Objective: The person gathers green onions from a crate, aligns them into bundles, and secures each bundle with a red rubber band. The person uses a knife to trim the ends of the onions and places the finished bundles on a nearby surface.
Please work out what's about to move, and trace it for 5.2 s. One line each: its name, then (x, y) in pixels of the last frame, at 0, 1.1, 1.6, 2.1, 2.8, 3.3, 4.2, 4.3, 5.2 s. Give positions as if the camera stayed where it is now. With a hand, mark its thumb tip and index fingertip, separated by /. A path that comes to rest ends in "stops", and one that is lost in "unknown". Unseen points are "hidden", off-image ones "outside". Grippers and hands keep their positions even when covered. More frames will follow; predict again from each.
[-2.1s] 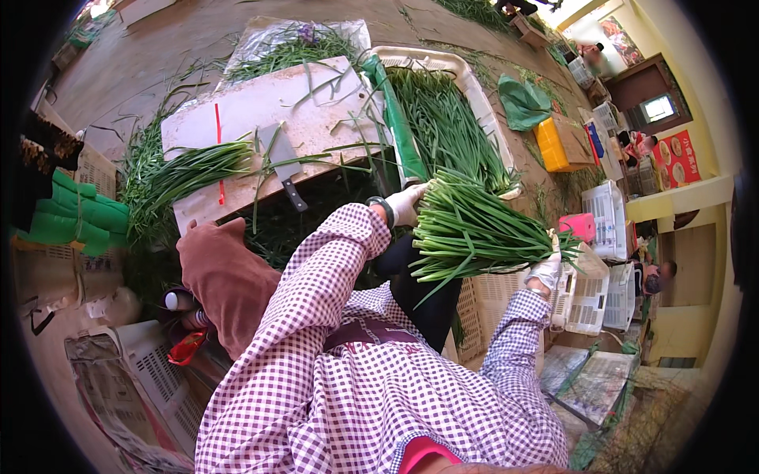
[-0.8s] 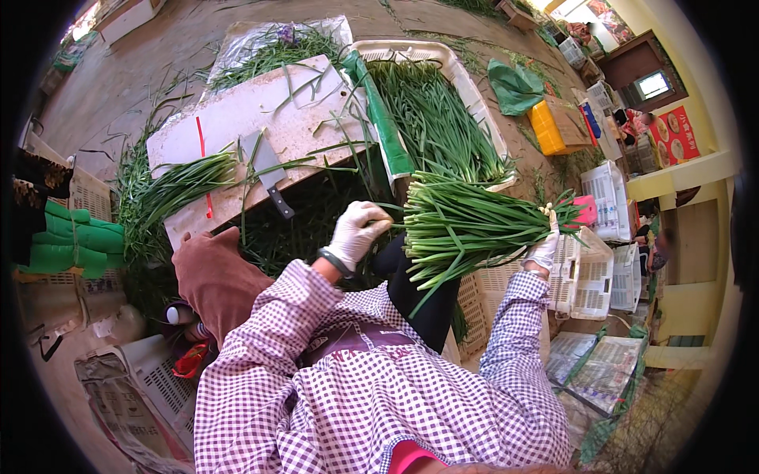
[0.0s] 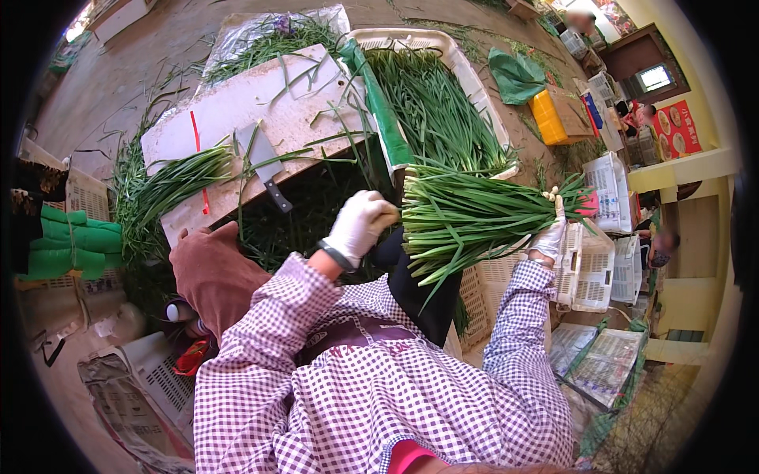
large bunch of green onions: (477, 216) (480, 216) (475, 215) (474, 215) (475, 220) (479, 234) (477, 232) (477, 233) (477, 226)
left hand: (394, 218)/(392, 214) (413, 226)/(411, 216) (394, 233)/(392, 227) (378, 212)/(375, 201) (374, 239)/(369, 219) (412, 228)/(421, 217) (401, 206)/(408, 211) (392, 207)/(399, 211) (397, 233)/(400, 236)

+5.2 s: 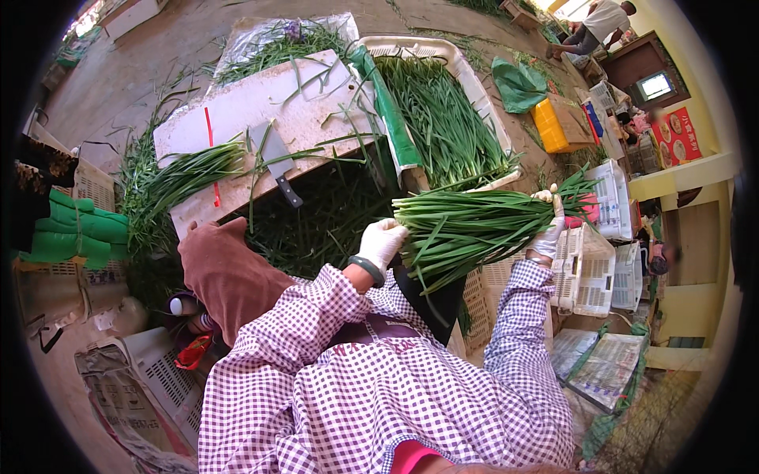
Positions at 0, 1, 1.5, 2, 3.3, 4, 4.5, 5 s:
large bunch of green onions: (480, 225) (475, 228) (477, 227) (475, 229) (464, 224) stops
left hand: (404, 229)/(406, 233) (342, 242)/(348, 224) (407, 221)/(404, 212) (360, 225)/(358, 223) (398, 265)/(397, 254) (378, 238)/(377, 235) (401, 253)/(403, 246) (403, 259)/(397, 248)
right hand: (556, 195)/(552, 186) (555, 196)/(552, 188) (554, 194)/(551, 186) (555, 195)/(550, 187) (533, 217)/(526, 215) stops

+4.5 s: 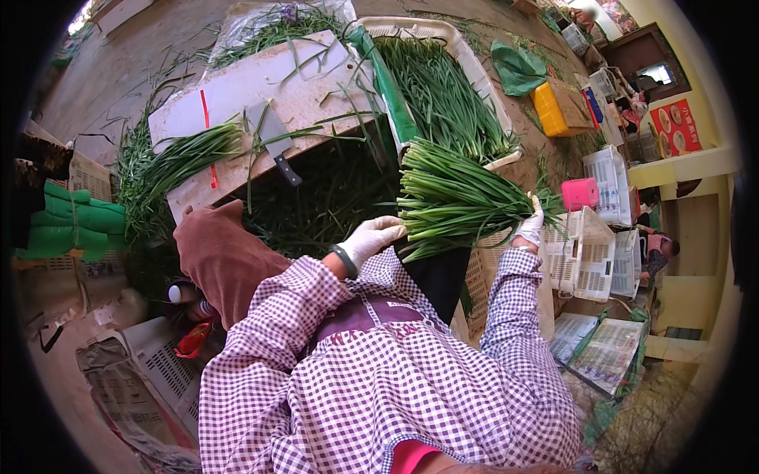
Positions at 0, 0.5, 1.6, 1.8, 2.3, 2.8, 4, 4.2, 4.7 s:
large bunch of green onions: (465, 199) (467, 200) (467, 198) (467, 202) (465, 199) (467, 200) (476, 204) (475, 217) (475, 216)
left hand: (405, 231)/(406, 224) (407, 237)/(401, 226) (402, 196)/(408, 201) (388, 191)/(392, 193) (406, 235)/(405, 234) (366, 236)/(364, 239) (416, 189)/(431, 180) (414, 195)/(425, 193) (390, 185)/(404, 189)
right hand: (537, 196)/(529, 193) (539, 197)/(532, 192) (540, 192)/(532, 188) (541, 193)/(534, 188) (540, 193)/(533, 189) (540, 192)/(534, 187) (547, 188)/(542, 179) stops

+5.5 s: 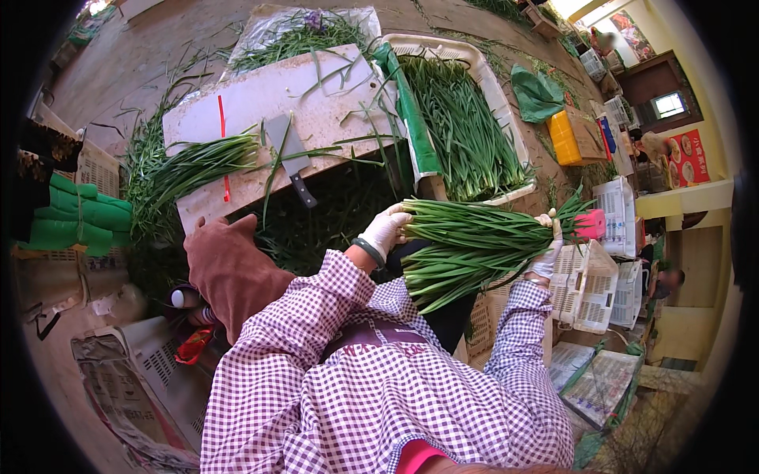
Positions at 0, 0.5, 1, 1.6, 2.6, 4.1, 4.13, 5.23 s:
left hand: (411, 215)/(418, 207) (390, 208)/(393, 207) (397, 239)/(394, 230) (406, 236)/(403, 232) (401, 227)/(411, 220) (385, 214)/(401, 221) (393, 211)/(414, 218) (389, 213)/(416, 223)
right hand: (556, 220)/(553, 211) (555, 218)/(551, 210) (554, 217)/(550, 208) (554, 217)/(550, 209) (562, 223)/(559, 213) (564, 230)/(562, 224) (566, 231)/(564, 225) (583, 252)/(582, 250)

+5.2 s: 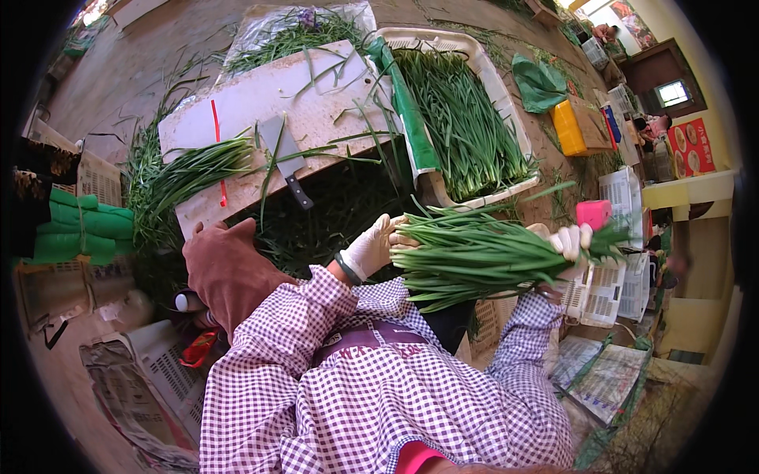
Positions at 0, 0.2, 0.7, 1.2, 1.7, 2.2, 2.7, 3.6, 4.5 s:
large bunch of green onions: (489, 257) (495, 266) (498, 270) (507, 279) (511, 286) (511, 303) (505, 306) (514, 328) (510, 315)
single green onion stalk: hidden hidden hidden (471, 232) (471, 235) (470, 242) (468, 248) (464, 252) (413, 195)
left hand: (384, 213)/(413, 221) (397, 238)/(407, 238) (391, 238)/(389, 228) (352, 239)/(347, 238) (404, 239)/(415, 254) (434, 211)/(428, 224) (418, 266)/(430, 265) (383, 256)/(386, 260) (334, 157)/(343, 144)
right hand: (587, 250)/(585, 248) (589, 266)/(586, 258) (584, 277)/(583, 267) (596, 287)/(590, 286) (596, 298)/(591, 293) (585, 322)/(582, 321) (589, 324)/(584, 326) (599, 356)/(598, 358) (589, 335)/(581, 337)

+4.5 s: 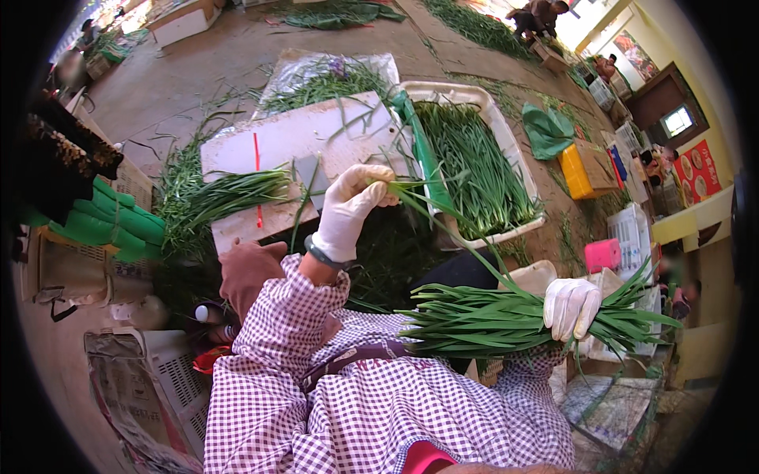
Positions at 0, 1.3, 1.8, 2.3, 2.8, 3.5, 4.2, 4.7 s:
large bunch of green onions: (516, 318) (387, 270) (403, 269) (417, 265) (425, 249) (458, 254) (500, 240) (491, 235)
single green onion stalk: (439, 219) (268, 245) (202, 255) (229, 181) hidden hidden hidden hidden
left hand: (381, 185)/(387, 177) (253, 288)/(240, 288) (122, 251)/(118, 242) (265, 174)/(264, 169) (307, 175)/(306, 172) (382, 279)/(399, 272) (390, 285)/(392, 277) (412, 264)/(415, 254)
right hand: (586, 332)/(578, 334) (382, 266)/(381, 239) (392, 265)/(390, 239) (414, 263)/(413, 244) (443, 248)/(443, 226) (546, 209)/(542, 207) (571, 209)/(568, 206) (563, 194)/(557, 194)

